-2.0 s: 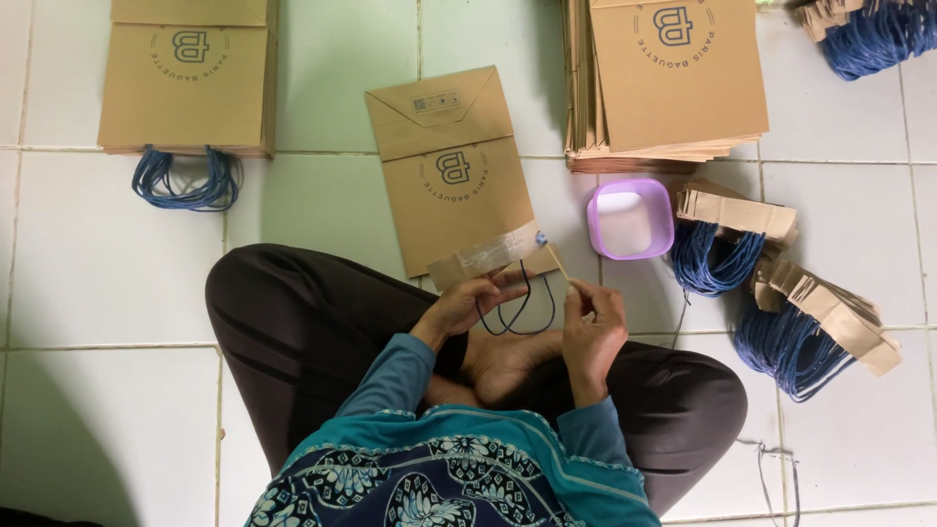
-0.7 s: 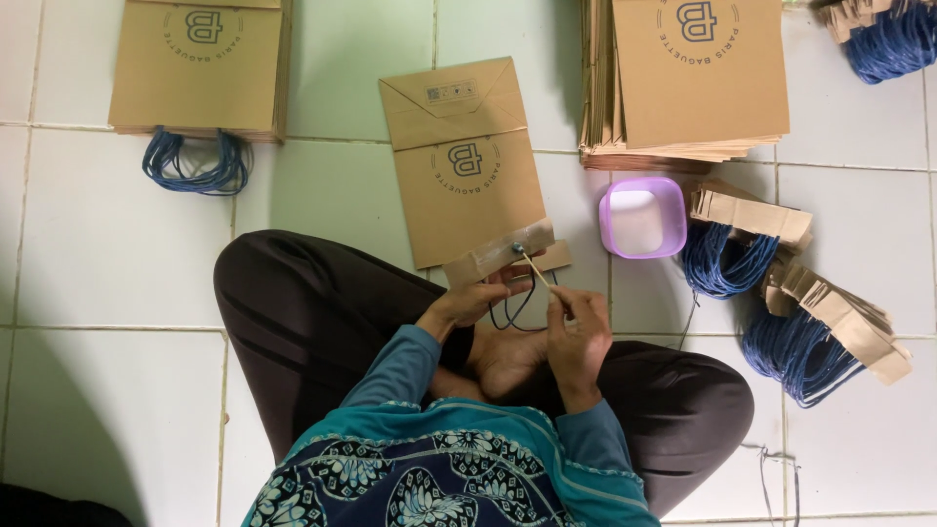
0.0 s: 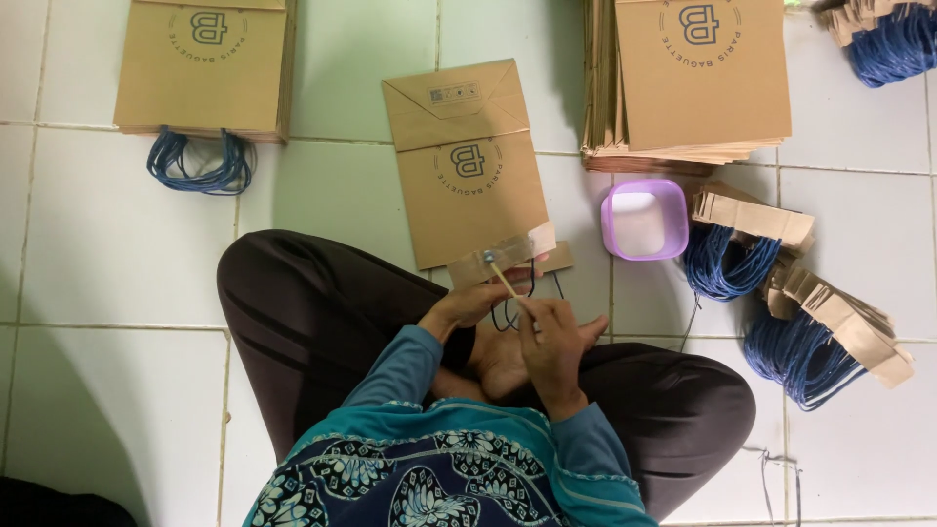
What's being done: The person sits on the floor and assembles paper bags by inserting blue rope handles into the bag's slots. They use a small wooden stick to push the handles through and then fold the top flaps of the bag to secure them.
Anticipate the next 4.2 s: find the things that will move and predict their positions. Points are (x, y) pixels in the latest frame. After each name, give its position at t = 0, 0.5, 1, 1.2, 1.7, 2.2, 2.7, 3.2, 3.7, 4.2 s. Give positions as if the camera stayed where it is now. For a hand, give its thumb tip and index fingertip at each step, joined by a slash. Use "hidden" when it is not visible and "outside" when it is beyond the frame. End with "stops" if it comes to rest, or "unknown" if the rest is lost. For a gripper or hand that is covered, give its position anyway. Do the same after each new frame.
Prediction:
left hand: (521, 289)/(534, 252) (518, 294)/(540, 250) (523, 294)/(532, 244) (531, 291)/(539, 262) (517, 299)/(536, 247) (541, 283)/(543, 282) (522, 291)/(539, 281) (510, 296)/(532, 254) (513, 297)/(540, 252) (521, 289)/(533, 251)
right hand: (527, 300)/(524, 295) (529, 298)/(532, 282) (518, 296)/(517, 290) (528, 290)/(513, 285) (528, 300)/(522, 296) (530, 291)/(526, 293) (525, 290)/(522, 289) (519, 280)/(517, 283) (531, 276)/(529, 276) (524, 283)/(520, 277)

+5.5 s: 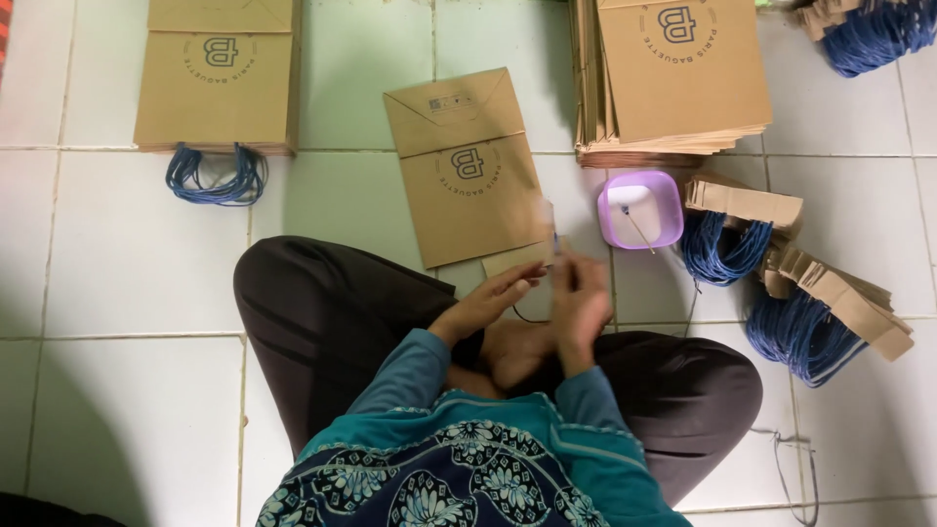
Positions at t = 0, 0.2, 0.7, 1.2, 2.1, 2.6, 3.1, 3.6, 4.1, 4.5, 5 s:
brown paper bag: (466, 165) (466, 165) (468, 166) (471, 145) stops
blue rope handle with paper strip: (543, 234) (612, 214) (630, 226) (492, 270) (503, 246) stops
blue rope handle with paper strip: (517, 265) (533, 264) (580, 251) stops
left hand: (526, 284)/(539, 263) (508, 286)/(509, 259) (488, 271)/(491, 226) (471, 216)/(469, 215) (473, 223)/(473, 222) (477, 236)/(474, 237) (476, 237)/(475, 238) (478, 237)/(476, 238) stops
right hand: (560, 261)/(566, 256) (638, 259)/(634, 257) (632, 259)/(632, 259) (529, 286)/(531, 282) (543, 258)/(541, 250) (530, 261)/(527, 250) (531, 262)/(525, 249) (533, 262)/(525, 250) (533, 263)/(526, 251) (470, 280)/(475, 263) (488, 277)/(480, 262)

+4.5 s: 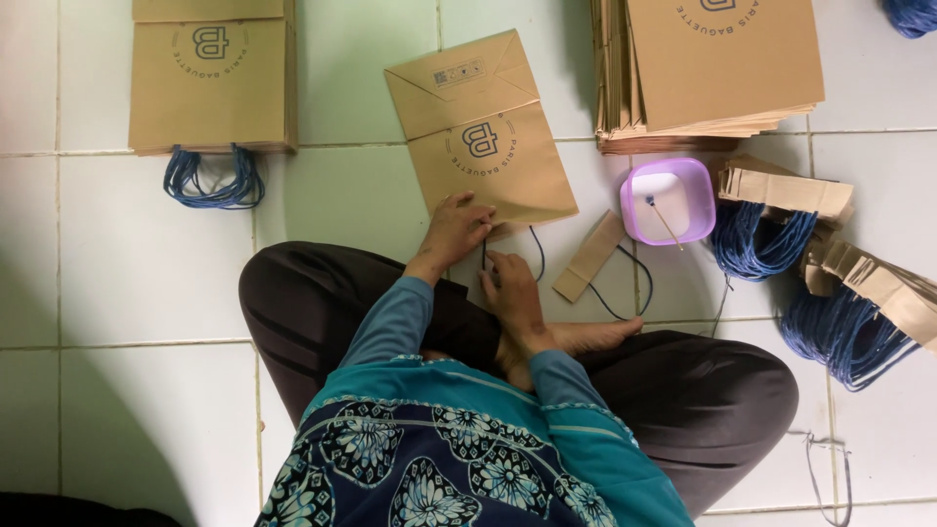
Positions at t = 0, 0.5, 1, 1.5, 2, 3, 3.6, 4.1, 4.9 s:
brown paper bag: (480, 135) (480, 134) (480, 136) (480, 135) (480, 136) (479, 137) (479, 139) (473, 138) (460, 137)
blue rope handle with paper strip: (509, 239) (519, 237) (521, 239) (520, 237) (517, 239) (515, 242) (511, 252) (490, 240) (490, 240)
left hand: (488, 226)/(488, 224) (489, 227)/(491, 221) (489, 228)/(488, 225) (488, 228)/(487, 227) (488, 228)/(487, 226) (487, 229)/(492, 222) (487, 239)/(496, 228) (484, 272)/(490, 231) (477, 269)/(480, 236)
right hand: (482, 273)/(487, 255) (500, 269)/(492, 254) (497, 270)/(490, 257) (505, 258)/(503, 251) (546, 247)/(541, 238) (547, 247)/(540, 240) (542, 243)/(542, 229) (539, 208)/(546, 176) (471, 239)/(474, 212)

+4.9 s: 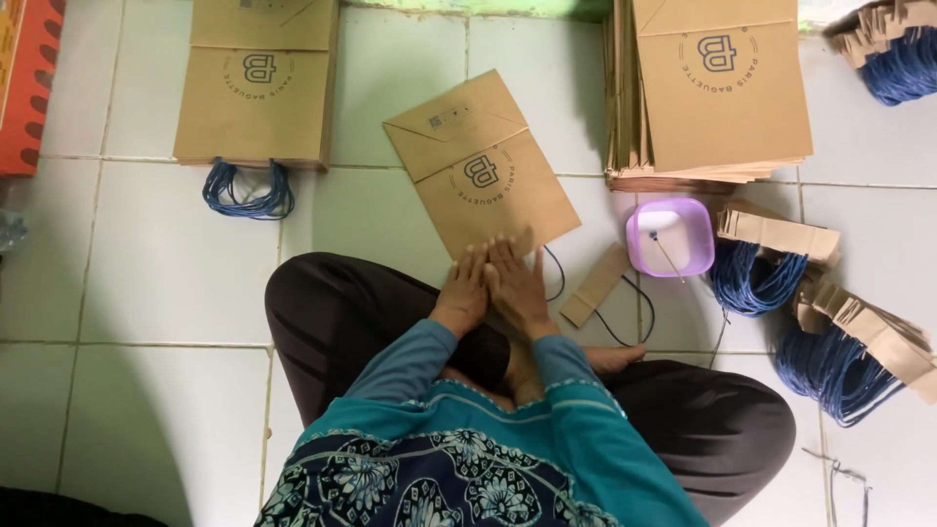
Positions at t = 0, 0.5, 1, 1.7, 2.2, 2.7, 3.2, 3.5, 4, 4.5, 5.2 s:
brown paper bag: (480, 171) (479, 171) (484, 169) (484, 168) (486, 168) (488, 171) (488, 170) (489, 168) (490, 172) (493, 170) (500, 174)
blue rope handle with paper strip: (600, 288) (600, 288) (600, 288) (600, 288) (600, 288) (600, 288) (600, 288) (600, 288) (600, 288) (600, 288) (622, 269)
left hand: (488, 295)/(492, 264) (494, 254)/(489, 223) (504, 255)/(503, 222) (502, 257)/(491, 218) (505, 260)/(492, 217) (500, 258)/(491, 219) (498, 262)/(491, 220) (509, 264)/(494, 219) (501, 260)/(495, 222) (506, 261)/(495, 218) (538, 279)/(535, 254)
right hand: (485, 266)/(489, 241) (535, 225)/(553, 196) (521, 226)/(524, 197) (498, 214)/(507, 187) (518, 229)/(517, 201) (488, 263)/(497, 237) (487, 246)/(498, 215) (519, 236)/(521, 203) (488, 264)/(497, 236) (502, 279)/(509, 252) (647, 299)/(640, 292)

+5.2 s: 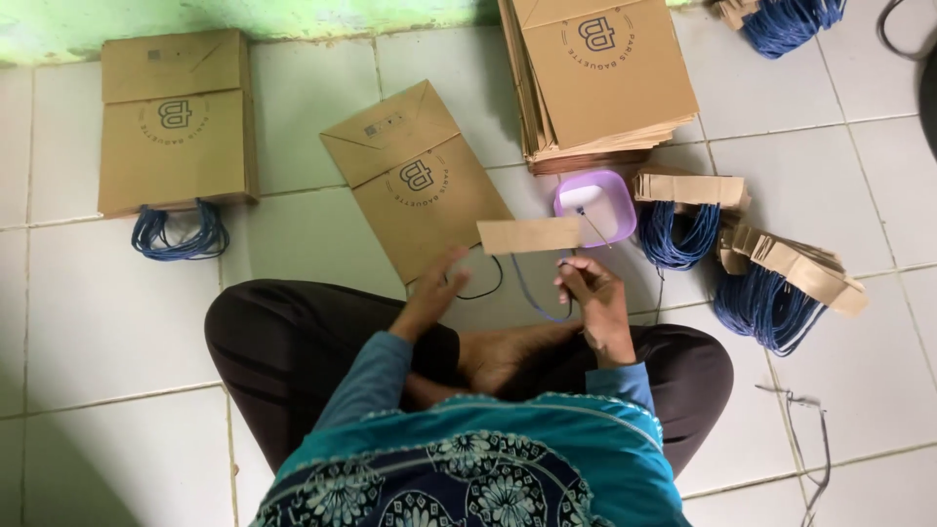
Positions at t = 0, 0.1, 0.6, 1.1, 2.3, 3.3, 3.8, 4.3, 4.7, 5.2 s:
wooden glue stick: (594, 228) (594, 228) (594, 228) (591, 223) (476, 291) (527, 262) (481, 278) (474, 287) (527, 260) (478, 288)
blue rope handle with paper strip: (531, 243) (517, 253) (457, 272) (464, 275) stops
left hand: (469, 269)/(465, 247) (481, 319)/(498, 273) (458, 267)/(482, 258) (486, 276)/(496, 266) (492, 289)/(501, 270) (488, 295)/(505, 268) (495, 295)/(506, 276) (484, 294)/(500, 276) (496, 297)/(507, 271) (485, 293)/(506, 269)
right hand: (563, 268)/(558, 263) (545, 272)/(541, 268) (532, 274)/(532, 262) (605, 233)/(608, 235) (492, 300)/(496, 298) (543, 276)/(542, 276) (499, 283)/(503, 283) (484, 300)/(484, 293) (539, 277)/(541, 273) (492, 297)/(491, 294)

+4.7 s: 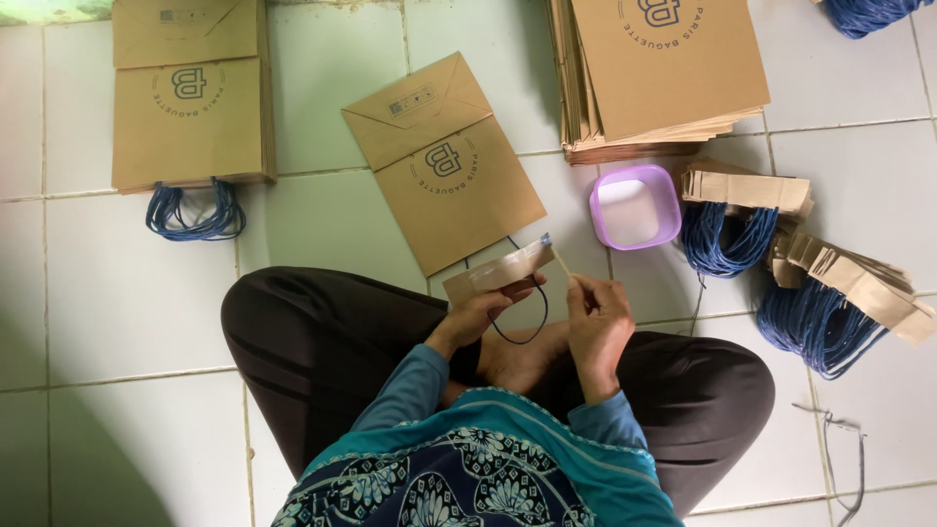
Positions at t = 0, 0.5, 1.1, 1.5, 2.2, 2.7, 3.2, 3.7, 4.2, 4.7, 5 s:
wooden glue stick: (561, 263) (506, 291) (490, 299) (559, 267) (563, 265) (528, 282) (507, 291) (528, 280) (544, 275) (551, 272) (512, 292)
left hand: (525, 301)/(538, 273) (513, 295)/(537, 270) (508, 296)/(533, 270) (507, 303)/(530, 281) (511, 288)/(525, 268) (503, 295)/(517, 256) stops
right hand: (573, 283)/(576, 278) (521, 302)/(521, 299) (505, 310)/(506, 306) (572, 288)/(574, 285) (575, 287)/(575, 282) (543, 300)/(548, 298) (516, 307)/(516, 303) (539, 297)/(539, 297) (553, 295)/(553, 293) (563, 290)/(566, 289) (522, 307)/(521, 302)

